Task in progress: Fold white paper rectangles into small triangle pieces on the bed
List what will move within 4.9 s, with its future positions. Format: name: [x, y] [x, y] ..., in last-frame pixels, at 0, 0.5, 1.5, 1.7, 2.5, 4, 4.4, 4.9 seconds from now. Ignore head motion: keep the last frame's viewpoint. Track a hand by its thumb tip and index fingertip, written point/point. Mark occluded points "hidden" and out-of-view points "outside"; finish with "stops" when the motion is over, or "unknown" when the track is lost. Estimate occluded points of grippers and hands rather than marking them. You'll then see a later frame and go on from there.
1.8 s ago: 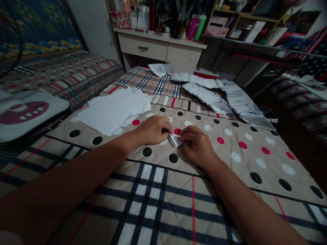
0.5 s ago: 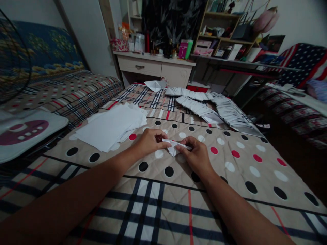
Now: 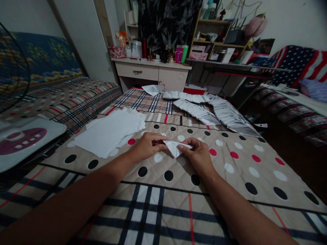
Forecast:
small folded white paper piece: [175, 148] [174, 149] [172, 149] [170, 148] [168, 130] [172, 136] [180, 140] [180, 142]
left hand: [167, 147]/[170, 142] [167, 143]/[169, 150] [171, 140]/[166, 150] [166, 136]/[162, 148] [173, 132]/[170, 137] [170, 127]/[168, 136] [172, 137]/[177, 132] [172, 144]/[181, 140]
right hand: [178, 145]/[182, 146] [177, 146]/[182, 150] [177, 145]/[180, 148] [176, 143]/[177, 148] [175, 133]/[174, 141] [177, 132]/[172, 140] [178, 137]/[180, 136] [179, 140]/[181, 139]

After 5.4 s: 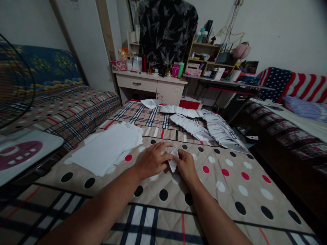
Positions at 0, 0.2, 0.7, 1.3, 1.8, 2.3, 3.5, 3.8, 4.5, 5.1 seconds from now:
small folded white paper piece: [173, 159] [172, 159] [169, 152] [169, 154] [166, 159] [170, 152] [170, 154] [169, 155] [168, 155] [170, 152]
left hand: [167, 162]/[173, 159] [165, 161]/[169, 161] [169, 160]/[163, 157] [169, 153]/[167, 145] [169, 154]/[168, 154] [170, 155]/[164, 160] [165, 155]/[167, 158] [167, 155]/[170, 154] [164, 153]/[165, 153] [161, 156]/[162, 154]
right hand: [172, 156]/[174, 159] [171, 155]/[172, 159] [173, 152]/[173, 150] [169, 155]/[171, 155] [165, 158]/[170, 162] [170, 153]/[174, 157] [170, 154]/[170, 148] [172, 154]/[170, 152] [177, 154]/[174, 153] [182, 155]/[177, 152]

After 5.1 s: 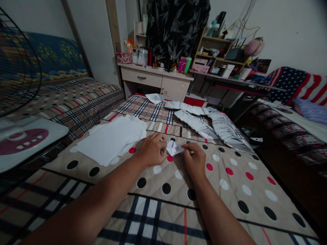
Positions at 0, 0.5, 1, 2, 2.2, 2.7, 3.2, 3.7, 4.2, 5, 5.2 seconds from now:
left hand: [165, 150]/[166, 149] [169, 156]/[168, 148] [171, 150]/[166, 150] [171, 150]/[170, 150] [172, 150]/[171, 150] [170, 148]/[167, 149] [168, 145]/[168, 142] [173, 145]/[168, 140] [172, 144]/[169, 146] [162, 132]/[168, 145] [164, 133]/[170, 144]
right hand: [187, 151]/[181, 148] [179, 153]/[175, 151] [175, 151]/[179, 154] [177, 150]/[184, 153] [178, 149]/[185, 154] [180, 148]/[187, 153] [182, 147]/[189, 151] [184, 147]/[187, 143] [176, 149]/[180, 151] [181, 146]/[179, 154] [184, 147]/[180, 151]

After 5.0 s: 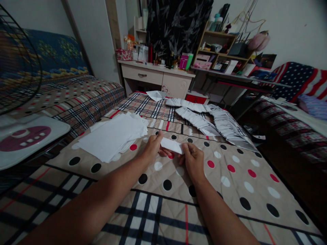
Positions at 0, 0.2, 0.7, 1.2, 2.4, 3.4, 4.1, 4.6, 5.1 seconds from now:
small folded white paper piece: [172, 146] [173, 145] [176, 145] [176, 145] [242, 143] hidden hidden hidden hidden
short row of nested folded paper pieces: [197, 120] [197, 120] [197, 120] [197, 120] [197, 120] [195, 119] [202, 123] [205, 121] [207, 120]
left hand: [163, 129]/[170, 142] [165, 130]/[171, 141] [174, 142]/[174, 139] [174, 144]/[175, 140] [176, 146]/[177, 141] [181, 108]/[178, 106] [199, 113]/[194, 108] [201, 116]/[193, 112] unknown
right hand: [182, 143]/[181, 151] [185, 144]/[182, 148] [183, 146]/[181, 142] [182, 146]/[181, 145] [232, 146]/[234, 139] [209, 134]/[206, 119] [212, 135]/[209, 124] [207, 136]/[205, 136] [201, 137]/[202, 132]

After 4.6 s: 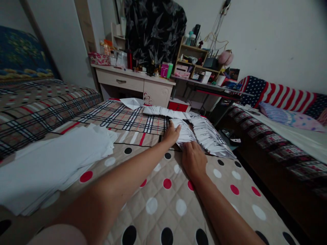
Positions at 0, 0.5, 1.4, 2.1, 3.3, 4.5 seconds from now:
white rectangular paper sheet: hidden hidden hidden [58, 158] [61, 160] [75, 155]
right hand: [186, 148]/[184, 148] [180, 150]/[181, 143] [162, 173]/[163, 159] [142, 173]/[142, 162] stops

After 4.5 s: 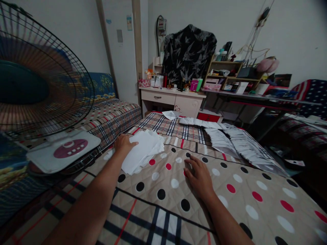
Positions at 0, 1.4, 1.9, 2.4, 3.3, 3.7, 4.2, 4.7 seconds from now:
white rectangular paper sheet: [139, 149] [147, 152] [147, 156] [170, 159] [168, 167] [169, 166] [171, 156] [178, 154]
left hand: [137, 142]/[131, 136] [164, 162]/[161, 147] [162, 155]/[159, 154] [171, 180]/[170, 176] [184, 168]/[176, 172] [183, 169]/[177, 172] [182, 171]/[180, 171] [177, 149]/[173, 149]
right hand: [187, 168]/[186, 161] [186, 169]/[185, 161] [186, 168]/[185, 162] [184, 165]/[181, 175] [179, 173]/[176, 173] [181, 169]/[180, 176] [192, 160]/[189, 168] [194, 161]/[202, 149]

